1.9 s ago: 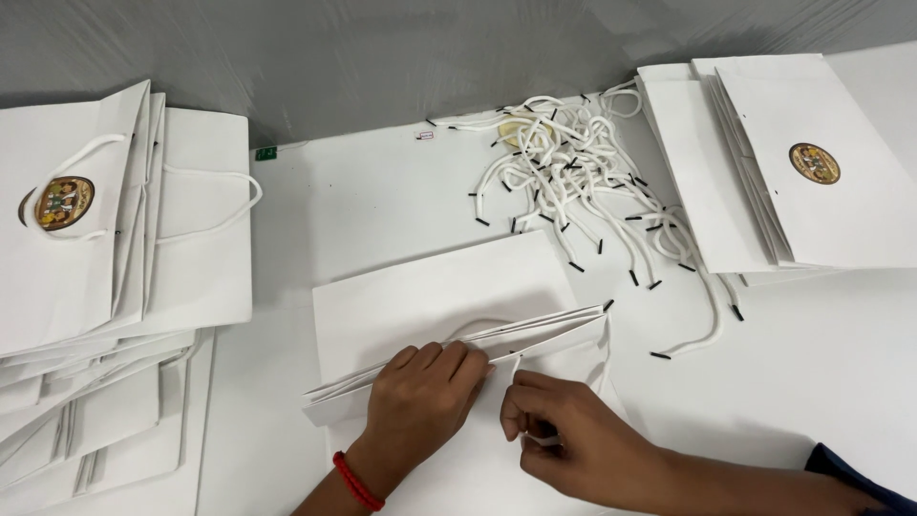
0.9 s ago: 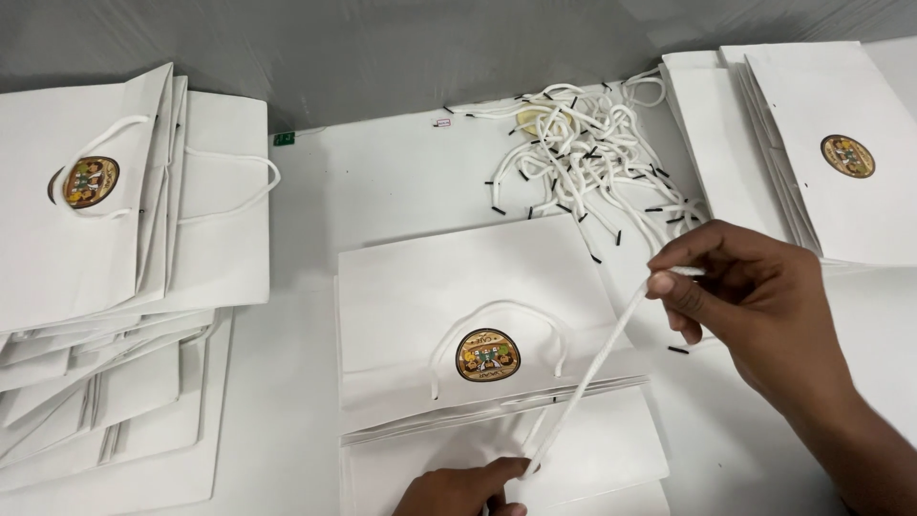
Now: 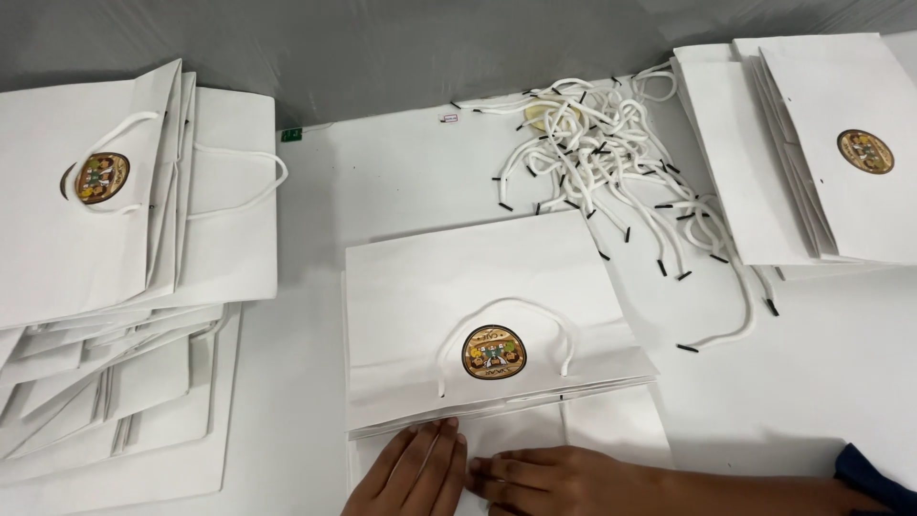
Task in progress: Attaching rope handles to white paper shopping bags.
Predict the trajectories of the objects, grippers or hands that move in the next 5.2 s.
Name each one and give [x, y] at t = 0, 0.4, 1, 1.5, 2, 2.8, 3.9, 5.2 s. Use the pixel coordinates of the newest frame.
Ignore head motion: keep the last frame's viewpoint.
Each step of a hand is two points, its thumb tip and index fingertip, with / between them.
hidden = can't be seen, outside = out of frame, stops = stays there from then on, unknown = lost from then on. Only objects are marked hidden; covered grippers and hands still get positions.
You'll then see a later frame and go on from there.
white paper bag with round logo: [490, 322] [488, 320] [501, 302] [502, 295] [500, 296] [499, 304] [507, 304] [507, 325]
white rope handle with black tips: [563, 437] [568, 431] [584, 384] [577, 363] [576, 359] hidden hidden [557, 483]
left hand: [456, 462]/[453, 435] [434, 440]/[435, 403] [447, 376]/[446, 371] [440, 374]/[446, 364] [429, 393]/[447, 370] [461, 404]/[456, 392] [454, 403]/[454, 402] [398, 420]/[393, 386]
right hand: [506, 513]/[493, 492] outside/[492, 501] [496, 457]/[482, 439] [464, 395]/[461, 385] [466, 392]/[456, 379] [467, 398]/[478, 392] [485, 434]/[474, 412] unknown

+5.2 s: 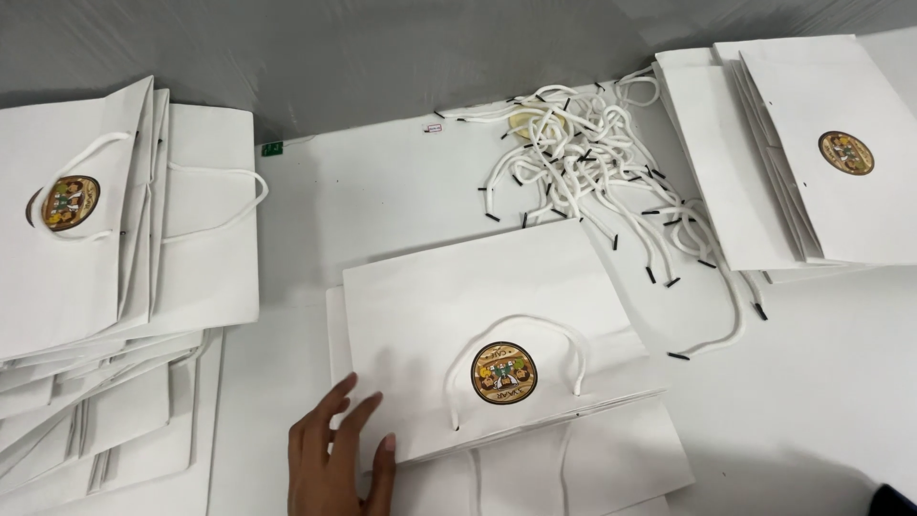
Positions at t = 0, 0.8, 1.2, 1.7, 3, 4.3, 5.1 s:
white paper bag with round logo: [494, 337] [466, 340] outside [46, 241] stops
white paper bag with round logo: [537, 473] [537, 473] [520, 388] [515, 399] [490, 425] [503, 432] [503, 432]
flat white paper bag: hidden hidden [372, 395] [363, 369] [436, 301] [450, 313] [450, 313]
white rope handle with black tips: [552, 494] [565, 486] [137, 145] [59, 157] stops
white rope handle with black tips: hidden hidden hidden hidden hidden [599, 223] [571, 209]
left hand: [389, 438]/[382, 403] [356, 466]/[288, 409] [129, 374]/outside [436, 444]/[382, 370] [492, 337]/[464, 279] [536, 383]/[514, 324] [541, 391]/[524, 329]

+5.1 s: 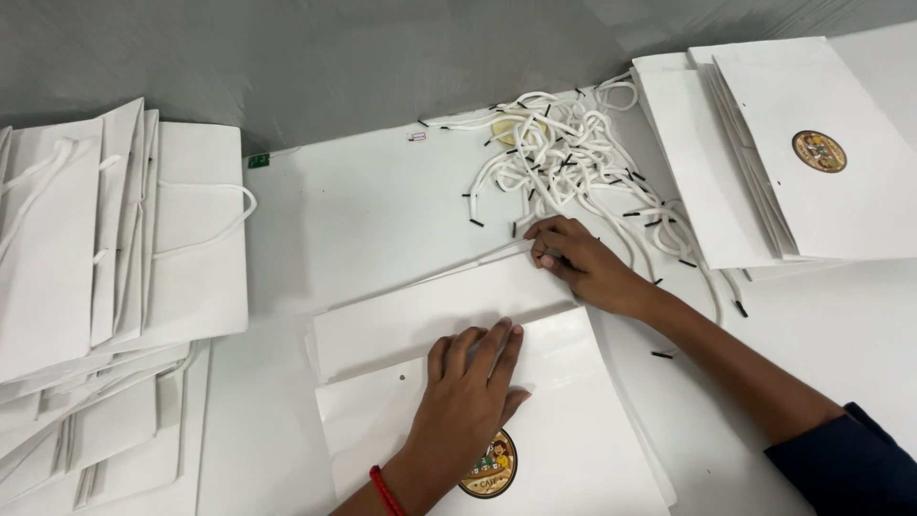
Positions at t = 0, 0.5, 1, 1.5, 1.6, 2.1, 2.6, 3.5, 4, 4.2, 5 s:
white paper bag with round logo: [487, 437] [474, 443] [477, 442] [480, 447] [480, 446] [481, 449] [483, 449] [479, 459] [479, 459] [469, 459] [476, 462]
white rope handle with black tips: [556, 212] [552, 269] [549, 285] [566, 274] [567, 274] [569, 276] [565, 284] [588, 352] [521, 414] [484, 434] [453, 396]
left hand: [528, 391]/[510, 331] [507, 372]/[492, 319] [493, 365]/[496, 347] [499, 378]/[507, 365] [493, 383]/[510, 365] [497, 385]/[508, 368] [504, 377]/[503, 369] [523, 432]/[535, 409] [446, 420]/[448, 367] [411, 415]/[392, 362] [409, 413]/[402, 388]
right hand: [541, 264]/[542, 265] [542, 329]/[527, 317] [520, 374]/[523, 375] [519, 372]/[515, 350] [516, 371]/[515, 350] [518, 370]/[514, 357] [531, 372]/[521, 346] [650, 281]/[648, 268] [577, 394]/[534, 376] [489, 437]/[461, 432] [432, 420]/[408, 403]

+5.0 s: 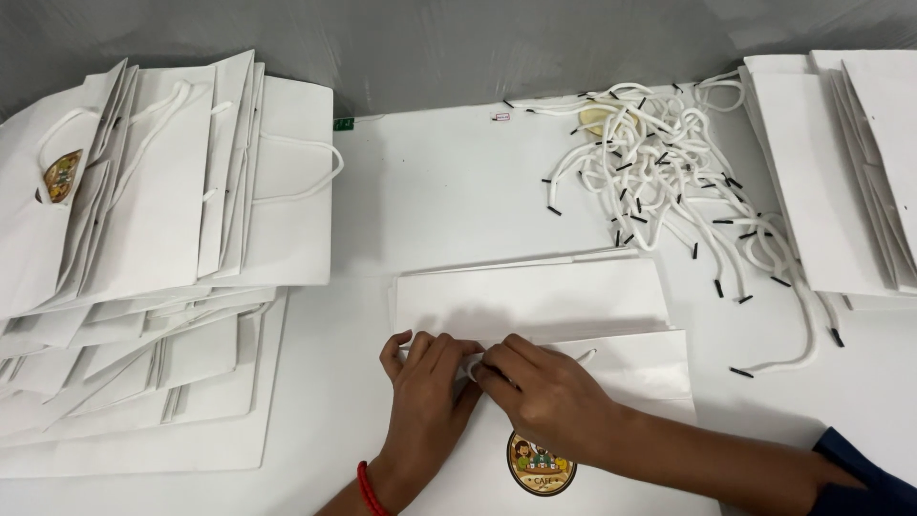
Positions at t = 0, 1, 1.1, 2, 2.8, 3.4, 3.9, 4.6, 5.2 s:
white paper bag with round logo: [542, 441] [548, 438] [549, 442] [542, 452] [549, 449] [552, 449] [552, 454] [521, 293] [519, 317]
white rope handle with black tips: [530, 373] [528, 400] [531, 403] [488, 389] [561, 382] [545, 445] [533, 467] [530, 303] [519, 303]
left hand: [480, 383]/[477, 358] [472, 383]/[482, 363] [477, 380]/[482, 370] [459, 385]/[468, 368] [463, 365]/[468, 358] [462, 370]/[471, 358] [462, 386]/[484, 358] [518, 454]/[520, 437] [537, 430]/[539, 392]
right hand: [506, 392]/[485, 372] [492, 360]/[492, 352] [495, 354]/[490, 347] [483, 406]/[504, 402] [525, 481]/[520, 461] [523, 509]/[512, 480] [521, 383]/[533, 360] [620, 279]/[611, 262] [649, 459]/[582, 393]

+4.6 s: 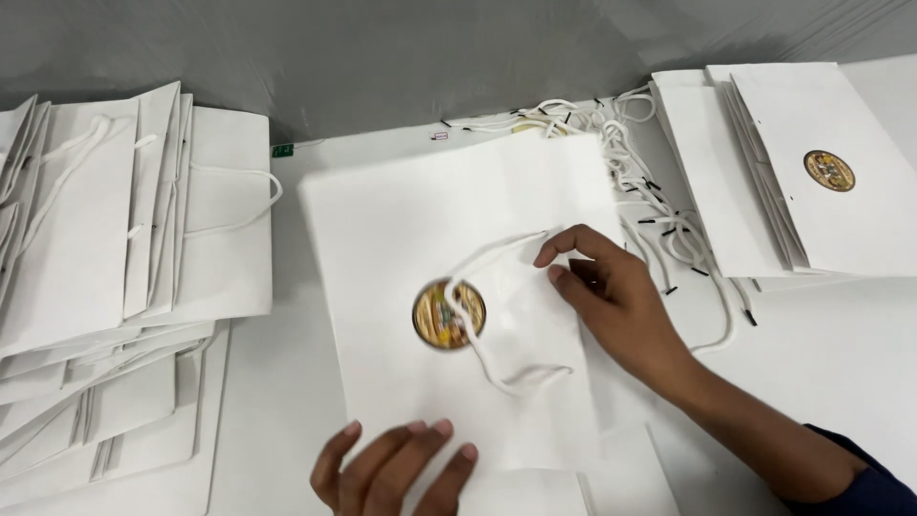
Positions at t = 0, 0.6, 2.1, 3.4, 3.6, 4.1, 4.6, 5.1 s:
white paper bag with round logo: [458, 308] [463, 332] stops
white rope handle with black tips: [726, 304] [726, 304] [673, 303] [571, 395] [557, 393] [542, 343] [551, 392] [550, 411]
left hand: [466, 469]/[466, 452] [488, 441]/[486, 403] [521, 360]/[491, 365] [515, 362]/[502, 350] [516, 362]/[502, 348] [517, 364]/[507, 349] [519, 377]/[517, 367] [518, 377]/[517, 361]
right hand: [547, 287]/[538, 271] [582, 455]/[523, 399] [614, 356]/[624, 336] [556, 365]/[528, 361] [550, 361]/[533, 350] [539, 362]/[546, 365] [548, 375]/[536, 362] [542, 377]/[528, 345]

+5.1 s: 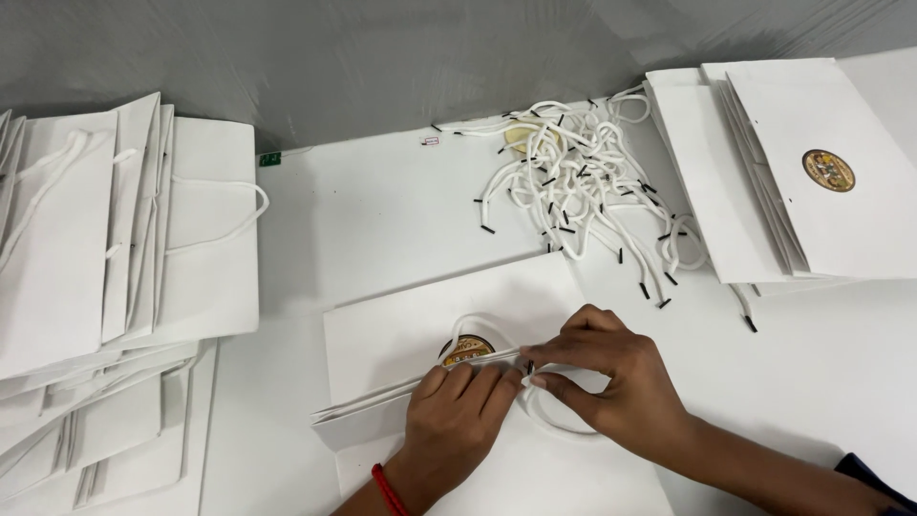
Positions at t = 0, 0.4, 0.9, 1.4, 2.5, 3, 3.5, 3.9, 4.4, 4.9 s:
white paper bag with round logo: [461, 341] [461, 340] [464, 341] [461, 340] [471, 339] [467, 318] stops
white rope handle with black tips: [545, 419] [533, 360] [546, 417] [593, 458] outside [534, 407] [483, 477] [531, 384] [479, 472] [485, 491]
left hand: [513, 383]/[511, 368] [509, 376]/[503, 365] [504, 387]/[507, 369] [572, 496]/[568, 488] [431, 473]/[432, 441] [398, 396]/[404, 394] [403, 395]/[411, 386] [402, 400]/[416, 380] [420, 404]/[419, 399] [425, 418]/[423, 416]
right hand: [536, 383]/[522, 351] [528, 385]/[543, 373] [551, 434]/[551, 412] [619, 456]/[628, 436] [474, 514]/[477, 490] [484, 505]/[460, 487] [437, 417]/[422, 402] [439, 428]/[424, 405] [434, 400]/[436, 391] [444, 413]/[450, 402]

